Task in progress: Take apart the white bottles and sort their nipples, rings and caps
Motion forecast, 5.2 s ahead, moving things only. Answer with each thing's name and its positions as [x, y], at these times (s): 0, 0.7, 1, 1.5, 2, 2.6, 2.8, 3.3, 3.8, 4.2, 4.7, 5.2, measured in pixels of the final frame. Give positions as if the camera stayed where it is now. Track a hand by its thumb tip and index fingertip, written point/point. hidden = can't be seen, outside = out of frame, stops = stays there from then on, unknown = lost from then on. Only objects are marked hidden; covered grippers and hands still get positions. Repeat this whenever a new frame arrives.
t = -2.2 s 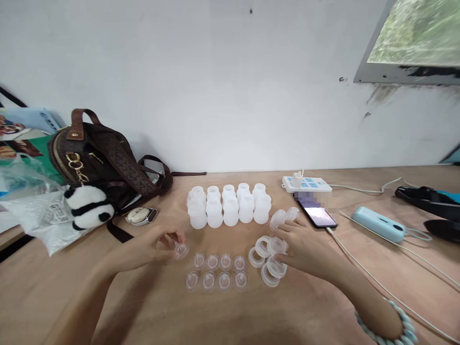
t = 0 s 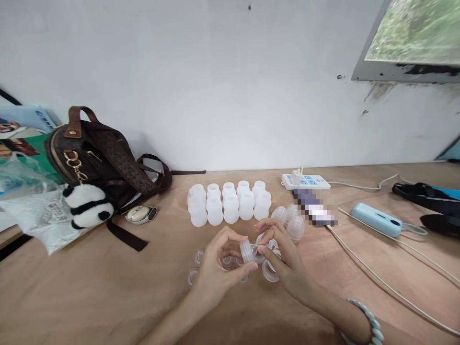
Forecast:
white baby bottle: [196, 194] [196, 194] [196, 194] [195, 194] [171, 189] [224, 257] [224, 264] [227, 264] [231, 265] [232, 263] [234, 264] [235, 260]
clear silicone nipple: [252, 250] [252, 251] [254, 256] [261, 246] [261, 247] [260, 240] [259, 246] [259, 251] [262, 252] [262, 251] [263, 252] [268, 253]
translucent screw ring: [247, 251] [244, 252] [246, 257] [252, 246] [253, 248] [255, 240] [252, 247] [251, 253] [255, 254] [255, 252] [255, 254] [260, 254]
left hand: [257, 263]/[247, 245] [254, 267]/[244, 247] [255, 272]/[244, 244] [184, 194]/[192, 184] [165, 185]/[162, 186] [239, 243]/[235, 234] [236, 245]/[238, 239] [246, 265]/[245, 250] [251, 275]/[249, 248] [250, 272]/[246, 247] [252, 276]/[246, 248] [252, 280]/[240, 247]
right hand: [261, 244]/[261, 251] [267, 244]/[267, 249] [249, 272]/[243, 246] [254, 259]/[249, 236] [254, 261]/[250, 236] [263, 248]/[253, 231] [263, 250]/[250, 237] [255, 260]/[251, 248] [260, 243]/[255, 233] [259, 246]/[255, 235] [251, 263]/[255, 253] [256, 260]/[259, 254]

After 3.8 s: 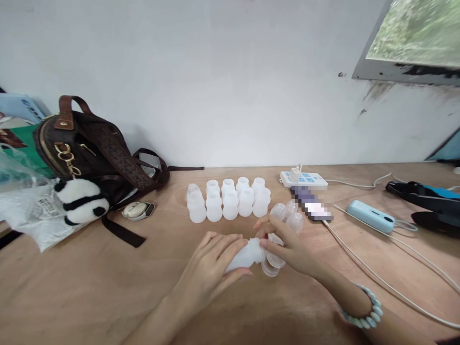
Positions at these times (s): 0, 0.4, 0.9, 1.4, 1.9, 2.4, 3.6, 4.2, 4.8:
white baby bottle: [231, 261] [232, 258] [234, 260] [236, 256] [230, 248] [227, 238] [228, 243] [221, 240] [187, 222]
clear silicone nipple: [262, 248] [262, 245] [264, 247] [269, 248] [263, 238] [259, 229] [262, 232] [261, 230] [181, 200]
translucent screw ring: [255, 250] [255, 247] [256, 249] [261, 249] [255, 239] [250, 231] [252, 235] [249, 233] [183, 208]
clear dome cap: hidden hidden hidden hidden hidden [293, 215] [264, 232] [264, 231] [181, 199]
left hand: [252, 270]/[250, 244] [251, 267]/[247, 243] [253, 272]/[246, 244] [253, 275]/[241, 243] [244, 259]/[233, 234] [237, 246]/[227, 226] [244, 253]/[231, 234] [240, 251]/[227, 229] [192, 224]/[190, 210]
right hand: [260, 239]/[255, 229] [260, 242]/[255, 231] [252, 259]/[255, 249] [257, 255]/[259, 250] [251, 242]/[252, 240] [281, 204]/[283, 200] [267, 236]/[256, 222] [264, 226]/[252, 215] [281, 191]/[273, 185]

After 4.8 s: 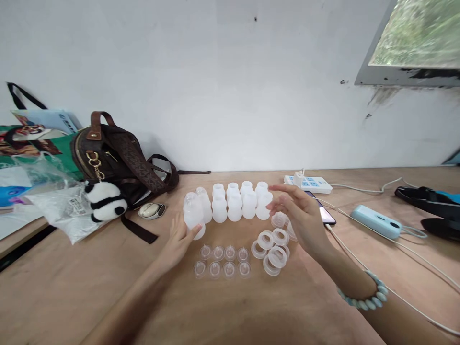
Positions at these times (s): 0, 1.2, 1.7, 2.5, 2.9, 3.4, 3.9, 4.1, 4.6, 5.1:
white baby bottle: [195, 220] [205, 206] stops
white baby bottle with cap: [204, 203] [204, 188] stops
clear silicone nipple: [191, 201] [202, 194] stops
clear silicone nipple: [206, 252] [206, 252] [205, 251] [241, 231] [251, 240] [258, 241] [260, 246] [260, 247] [262, 252] [268, 245]
translucent screw ring: [193, 208] [202, 199] stops
translucent screw ring: [266, 240] [266, 240] [266, 239] [264, 235] [253, 240] [258, 241] [257, 247] [256, 249] [255, 253] [261, 243]
clear dome cap: [191, 200] [202, 193] stops
left hand: [200, 223]/[198, 211] [206, 215]/[197, 210] [209, 256]/[215, 248] [251, 239]/[250, 230] [257, 252]/[255, 227] [263, 251]/[254, 227] [271, 261]/[256, 243] [269, 263]/[250, 247] [266, 266]/[247, 250] [229, 218]/[228, 203]
right hand: [280, 194]/[272, 188] [294, 205]/[294, 205] [264, 242]/[263, 235] [267, 243]/[267, 229] [256, 249]/[254, 239] [268, 240]/[261, 240] [270, 242]/[265, 250] [272, 242]/[268, 253] [275, 243]/[271, 249] [259, 255]/[257, 235]

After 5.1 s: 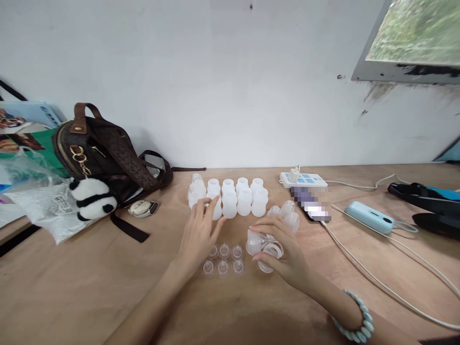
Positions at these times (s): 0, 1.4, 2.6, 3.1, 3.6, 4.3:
white baby bottle: [214, 205] [217, 222] [236, 245] stops
clear silicone nipple: [262, 242] [267, 227] [269, 237] stops
translucent screw ring: [254, 241] [259, 227] [260, 239] stops
left hand: [222, 216]/[221, 201] [220, 229]/[222, 207] [247, 255]/[251, 229] stops
right hand: [252, 254]/[250, 233] [259, 234]/[257, 217] [266, 249]/[257, 210] [267, 230]/[259, 219] [266, 237]/[257, 221] [259, 245]/[256, 236]

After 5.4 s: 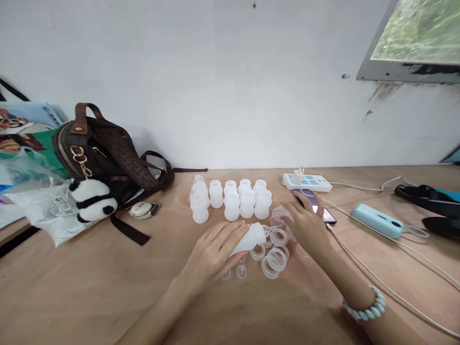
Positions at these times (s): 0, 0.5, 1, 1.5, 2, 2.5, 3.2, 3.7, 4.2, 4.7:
white baby bottle: [239, 241] [238, 244] [235, 237] [217, 219] [214, 205] stops
clear silicone nipple: [267, 231] [270, 228] [264, 224] [221, 201] [213, 187] stops
clear silicone nipple: [193, 273] [193, 273] [193, 273] [193, 273] [193, 273] [195, 261] [236, 233] [251, 244] [253, 245] [258, 252]
translucent screw ring: [259, 234] [260, 231] [255, 227] [220, 207] [213, 194] [216, 196] stops
translucent screw ring: hidden hidden hidden hidden hidden [273, 238] [272, 228] [253, 244] [250, 247] [252, 254]
clear dome cap: [281, 216] [271, 227] [265, 224] [222, 200] [213, 186] [215, 190] stops
left hand: [245, 249]/[251, 228] [246, 249]/[249, 225] [244, 247]/[245, 223] [192, 210]/[196, 205] [190, 234]/[196, 235] [196, 264]/[197, 259] [238, 238]/[242, 228] [253, 258]/[250, 232] [257, 255]/[251, 239] [262, 270]/[253, 249]
right hand: [285, 212]/[280, 208] [273, 233]/[270, 219] [264, 231]/[261, 218] [223, 206]/[221, 195] [216, 192]/[216, 184] [262, 240]/[265, 241] [275, 233]/[266, 228] [257, 253]/[247, 240] [260, 250]/[259, 247] [263, 250]/[263, 255]

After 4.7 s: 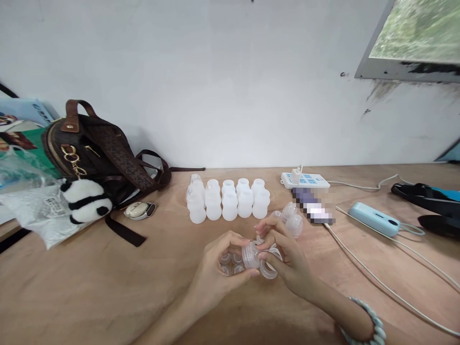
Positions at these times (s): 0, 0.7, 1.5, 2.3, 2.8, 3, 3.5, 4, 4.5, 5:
white baby bottle: [213, 185] [213, 185] [213, 185] [213, 185] [212, 185] [213, 177] [225, 223] [223, 224] [231, 233] [231, 242]
clear silicone nipple: [255, 253] [253, 254] [256, 253] [272, 232] [273, 224] [277, 223] [284, 219] [278, 221] [269, 235] [266, 239]
translucent screw ring: [249, 255] [244, 254] [247, 253] [263, 232] [265, 224] [268, 223] [275, 217] [270, 220] [261, 234] [257, 239]
left hand: [259, 271]/[250, 249] [251, 270]/[242, 249] [251, 263]/[245, 243] [222, 182]/[223, 181] [221, 189]/[219, 180] [214, 168]/[214, 161] [229, 220]/[232, 216] [227, 238]/[230, 220] [227, 237]/[224, 228] [229, 234]/[227, 236]
right hand: [260, 250]/[261, 256] [263, 254]/[259, 251] [249, 266]/[245, 245] [265, 235]/[265, 228] [268, 229]/[267, 218] [271, 227]/[270, 216] [278, 224]/[278, 210] [274, 228]/[271, 213] [267, 241]/[260, 225] [266, 246]/[256, 231]

